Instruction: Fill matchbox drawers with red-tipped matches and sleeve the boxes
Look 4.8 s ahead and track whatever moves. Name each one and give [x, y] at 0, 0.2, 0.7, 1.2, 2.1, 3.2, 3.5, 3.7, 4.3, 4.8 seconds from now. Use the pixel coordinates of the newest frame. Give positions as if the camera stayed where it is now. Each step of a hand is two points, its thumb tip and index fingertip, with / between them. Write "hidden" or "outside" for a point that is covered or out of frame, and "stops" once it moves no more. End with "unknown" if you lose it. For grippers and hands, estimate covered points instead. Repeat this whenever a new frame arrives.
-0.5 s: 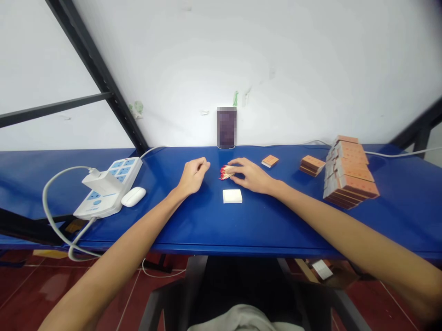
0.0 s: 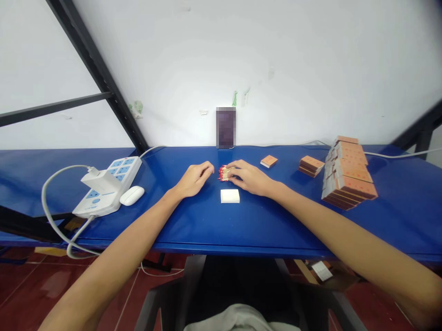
left hand: [214, 169]/[213, 175] [212, 169]/[216, 172] [200, 162]/[204, 167] [199, 170]/[200, 166] [219, 163]/[219, 162] [217, 179]/[217, 180] stops

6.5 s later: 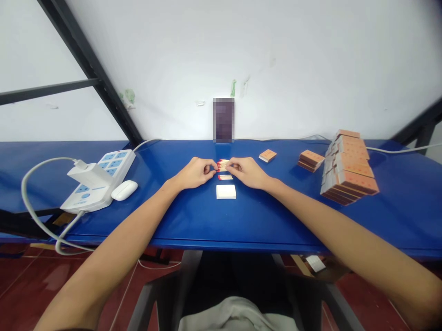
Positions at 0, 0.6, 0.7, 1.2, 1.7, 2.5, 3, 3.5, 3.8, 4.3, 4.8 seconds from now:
left hand: [214, 172]/[217, 172] [215, 172]/[218, 173] [215, 172]/[218, 173] [213, 174]/[218, 173] [213, 173]/[217, 173] [216, 174]/[217, 175] [215, 175]/[218, 176] [213, 176]/[219, 177] [216, 175]/[220, 176] [224, 180]/[221, 179] [222, 179]/[220, 179]
right hand: [227, 168]/[227, 172] [227, 170]/[225, 175] [227, 170]/[224, 174] [231, 168]/[226, 171] [232, 169]/[226, 172] [230, 171]/[228, 173] [232, 173]/[229, 176] [234, 172]/[227, 173] [234, 173]/[227, 173] [226, 180]/[226, 179] [228, 176]/[229, 181]

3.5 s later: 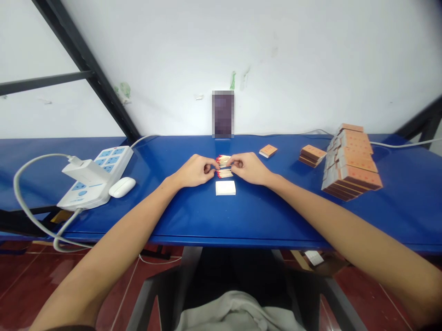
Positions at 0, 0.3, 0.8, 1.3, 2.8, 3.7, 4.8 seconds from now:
small bunch of red-tipped matches: [224, 173] [224, 173] [223, 173] [223, 173] [223, 170] [225, 189] [225, 189]
left hand: [212, 172]/[218, 173] [215, 171]/[219, 172] [224, 176]/[220, 175] [221, 175]/[219, 176] [222, 172]/[216, 171] [219, 171]/[218, 173] [211, 170]/[212, 173]
right hand: [233, 168]/[227, 169] [234, 169]/[227, 169] [225, 176]/[225, 175] [227, 172]/[228, 177] [227, 171]/[229, 170] [232, 172]/[235, 178] [235, 167]/[231, 168]

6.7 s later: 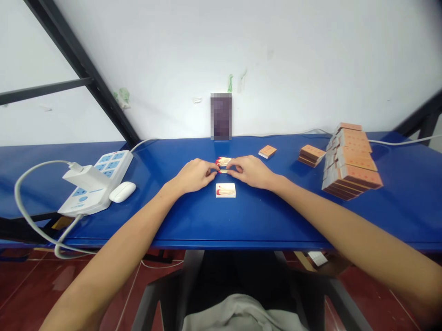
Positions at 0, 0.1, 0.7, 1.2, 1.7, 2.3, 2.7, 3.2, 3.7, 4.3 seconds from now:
left hand: [215, 173]/[219, 173] [215, 174]/[219, 174] [214, 172]/[220, 166] stops

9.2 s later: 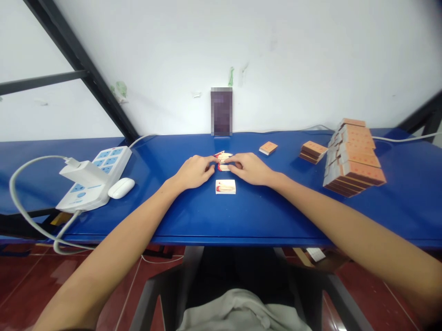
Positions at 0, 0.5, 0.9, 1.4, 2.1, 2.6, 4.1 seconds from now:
small bunch of red-tipped matches: [224, 167] [224, 167] [224, 168] [223, 168] [224, 167] [224, 168] [223, 183]
left hand: [213, 167]/[221, 162] [215, 167]/[220, 167] [217, 167]/[221, 164] [222, 169]/[218, 170] [223, 168]/[218, 167] [223, 169]/[219, 169] [209, 185]/[207, 183]
right hand: [231, 167]/[221, 164] [231, 166]/[223, 164] [228, 170]/[225, 170] [228, 168]/[229, 173] [227, 167]/[231, 169] [226, 167]/[229, 169] [233, 184]/[234, 187]

